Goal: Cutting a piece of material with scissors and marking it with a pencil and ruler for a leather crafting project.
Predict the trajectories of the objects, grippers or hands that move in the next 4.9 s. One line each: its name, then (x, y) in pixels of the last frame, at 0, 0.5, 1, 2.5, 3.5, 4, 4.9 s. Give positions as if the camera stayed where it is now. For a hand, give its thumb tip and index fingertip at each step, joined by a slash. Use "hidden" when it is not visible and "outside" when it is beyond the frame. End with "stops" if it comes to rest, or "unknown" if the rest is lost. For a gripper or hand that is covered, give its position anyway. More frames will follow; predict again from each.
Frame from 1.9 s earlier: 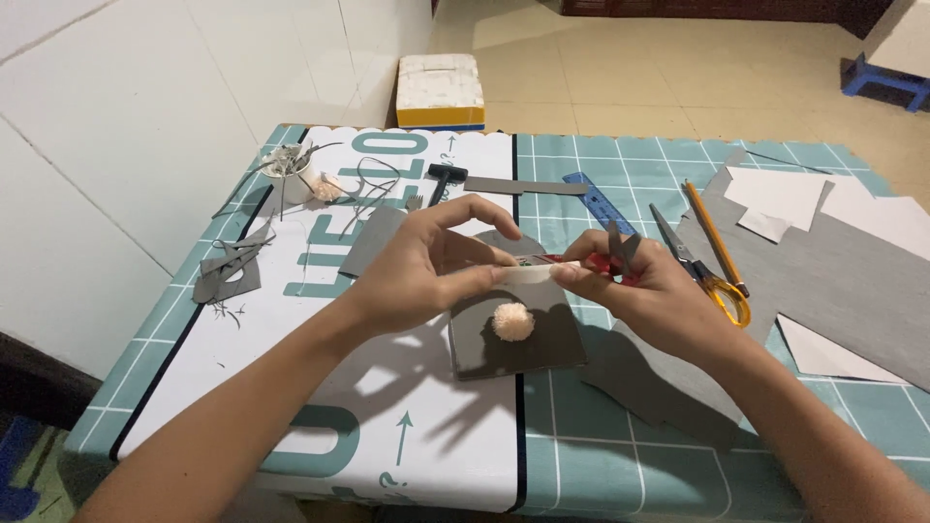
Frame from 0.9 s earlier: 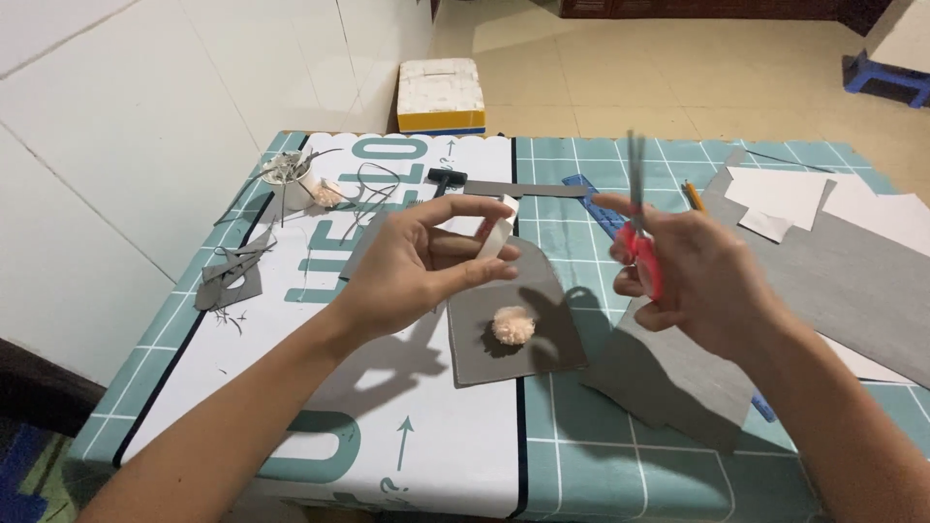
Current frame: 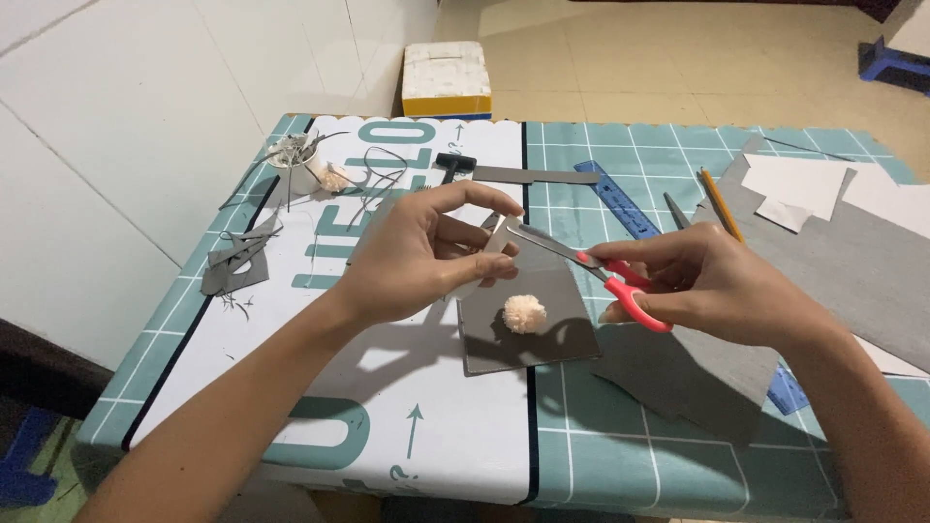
roll of white tape: (496, 244) (501, 250) (500, 254) (318, 257) stops
red-handled scissors: (596, 267) (599, 275) (597, 274) (613, 247) (588, 215) stops
left hand: (515, 268)/(518, 222) (518, 274)/(525, 229) (517, 272)/(524, 232) (496, 253)/(501, 153) (532, 225)/(536, 215) (533, 227)/(537, 216) (535, 235)/(525, 182)
right hand: (614, 301)/(581, 255) (614, 300)/(575, 263) (611, 297)/(576, 261) (615, 275)/(617, 235) (551, 225)/(534, 228) (562, 230)/(545, 232) (569, 230)/(546, 227)

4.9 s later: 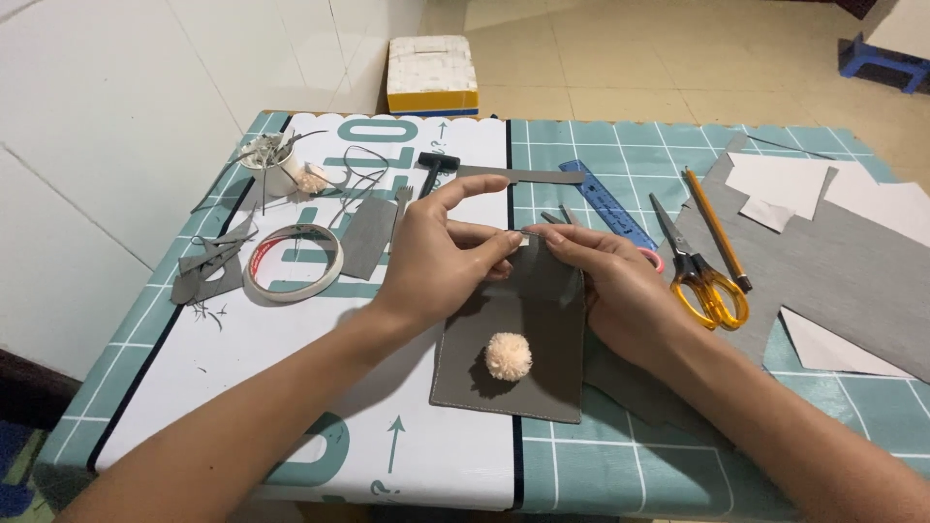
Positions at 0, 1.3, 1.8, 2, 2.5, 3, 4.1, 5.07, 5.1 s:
left hand: (517, 240)/(505, 184) (513, 238)/(504, 193) (503, 205)/(501, 198) (518, 241)/(524, 231) (507, 219)/(521, 229) (517, 248)/(523, 242) (514, 251)/(513, 239) (311, 192)/(303, 190) (310, 191)/(301, 190)
right hand: (552, 234)/(529, 230) (548, 235)/(525, 232) (553, 228)/(541, 223) (545, 236)/(541, 237) (539, 248)/(525, 242) (545, 247)/(528, 248) (543, 244)/(522, 249) (551, 267)/(535, 235) (550, 267)/(534, 234)

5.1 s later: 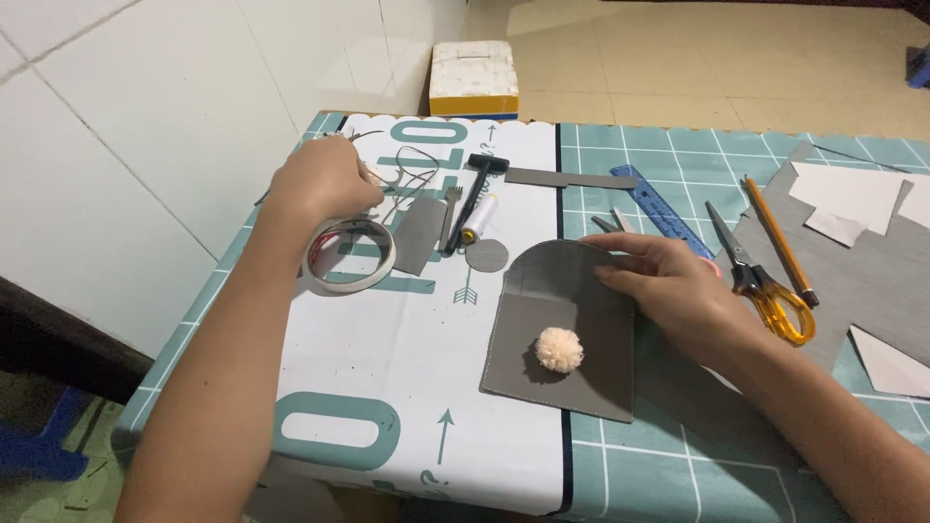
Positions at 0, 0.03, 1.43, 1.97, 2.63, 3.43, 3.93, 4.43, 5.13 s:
gray leather pouch with pompom: (562, 327) (563, 327) (556, 347) (583, 294) (588, 305) (587, 306) (578, 305) (569, 306) (566, 309)
left hand: (365, 190)/(358, 188) (365, 189)/(356, 187) (540, 337)/(563, 336) (554, 314)/(567, 296) (554, 311)/(563, 313) (562, 314)/(566, 316) (554, 319)/(549, 321) (548, 277)/(577, 246) (530, 242)/(537, 225)
right hand: (603, 273)/(586, 240) (601, 273)/(585, 239) (618, 305)/(577, 248) (640, 261)/(616, 225) (634, 295)/(600, 279) (600, 289)/(569, 278) (604, 300)/(561, 274) (606, 294)/(566, 259) (601, 302)/(555, 276)

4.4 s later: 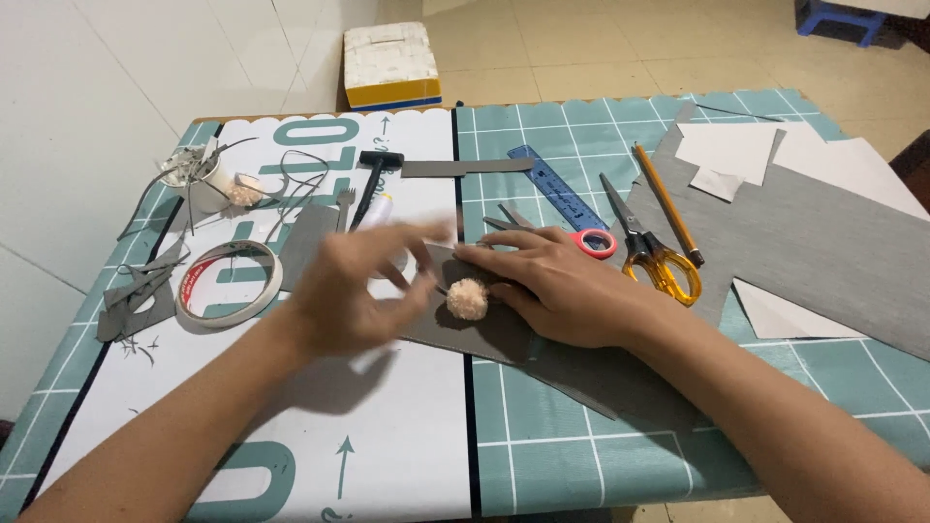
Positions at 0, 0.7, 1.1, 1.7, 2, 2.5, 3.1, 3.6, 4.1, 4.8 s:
gray leather pouch with pompom: (468, 302) (466, 306) (466, 301) (470, 271) (475, 276) (460, 280) (468, 249) (491, 246) (503, 243) (494, 244)
left hand: (432, 279)/(455, 244) (420, 242)/(432, 221) (432, 268)/(423, 248) (431, 217)/(446, 212) (444, 230)/(448, 217) (455, 244)/(446, 222) (437, 248)/(421, 177) (446, 252)/(466, 217) (472, 275)/(467, 265) (427, 219)/(412, 181)
right hand: (502, 285)/(460, 254) (499, 294)/(451, 273) (508, 237)/(483, 186) (506, 244)/(492, 231) (495, 226)/(478, 223) (457, 259)/(453, 246) (548, 183)/(454, 185) (554, 182)/(480, 159) (465, 209)/(473, 179) (486, 244)/(487, 202)

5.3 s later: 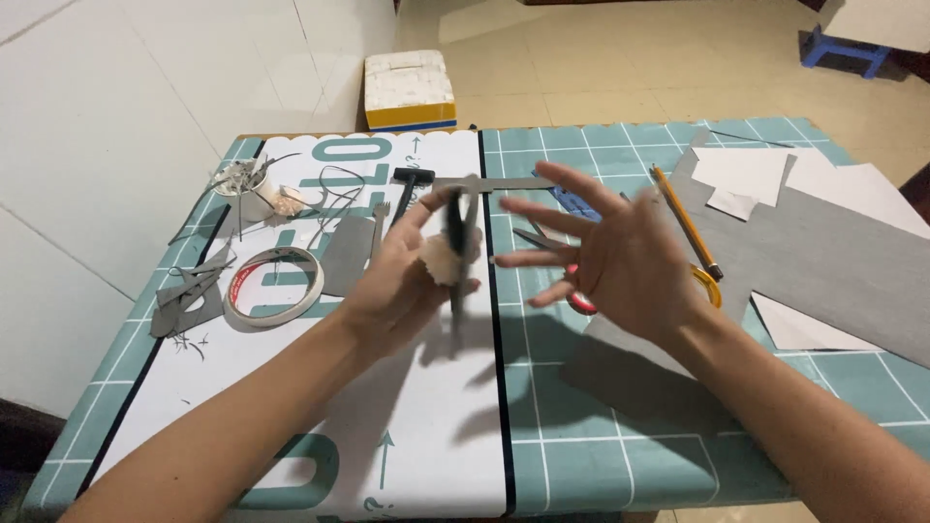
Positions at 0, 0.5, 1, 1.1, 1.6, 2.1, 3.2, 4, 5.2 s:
red-handled scissors: (570, 261) (570, 261) (570, 261) (570, 261) (570, 261) (570, 261) (573, 270) (570, 271) (581, 239)
gray leather pouch with pompom: (462, 261) (501, 302) (503, 340) (500, 340) (500, 340) (494, 253) (465, 204) (459, 209) (459, 209)
small gray leather rectangle: (347, 254) (347, 254) (347, 254) (347, 254) (347, 254) (347, 254) hidden (338, 262) (490, 341)
left hand: (464, 238)/(460, 193) (479, 260)/(496, 215) (482, 295)/(484, 280) (489, 295)/(483, 282) (469, 321)/(477, 289) (459, 254)/(461, 215) (435, 210)/(425, 185) (357, 256)/(352, 213) (468, 324)/(497, 313)
right hand: (651, 190)/(536, 169) (527, 280)/(524, 266) (514, 292)/(512, 260) (519, 295)/(514, 273) (517, 296)/(513, 283) (538, 250)/(533, 228) (572, 276)/(570, 227) (589, 282)/(592, 252) (564, 245)/(601, 236)

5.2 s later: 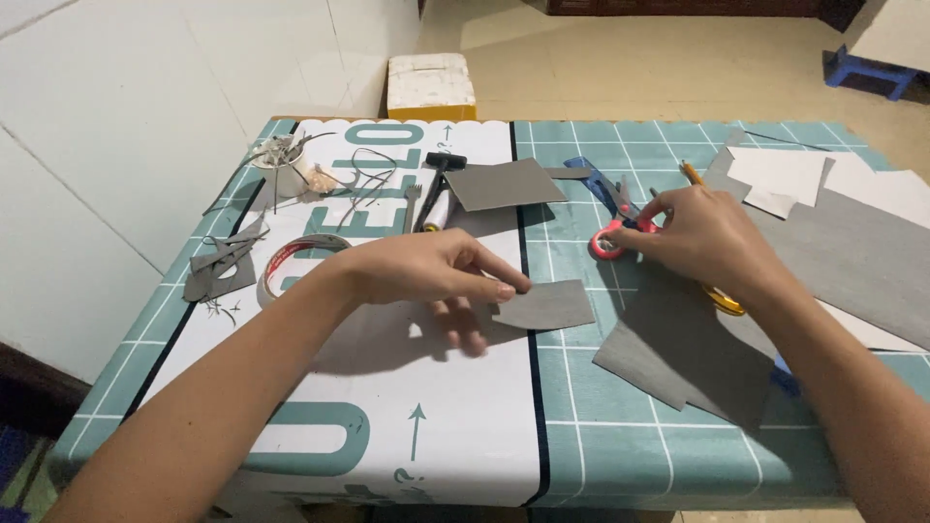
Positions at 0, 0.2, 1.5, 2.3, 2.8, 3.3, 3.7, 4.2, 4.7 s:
small gray leather rectangle: (543, 305) (539, 306) (538, 308) (545, 318) (536, 331) stops
yellow pencil: (693, 176) (693, 176) (682, 220) (670, 226) (627, 249) (618, 253) stops
left hand: (509, 298)/(534, 294) (504, 289)/(527, 285) (505, 309)/(480, 303) (522, 324)/(532, 292) (498, 331)/(507, 318) (495, 332)/(508, 315) (499, 331)/(505, 313) (498, 335)/(507, 319) (495, 333)/(505, 321)
right hand: (603, 232)/(638, 227) (649, 194)/(670, 191) (651, 177)/(649, 227) (568, 220)/(554, 264) (518, 295)/(536, 312) (505, 299)/(526, 318) stops

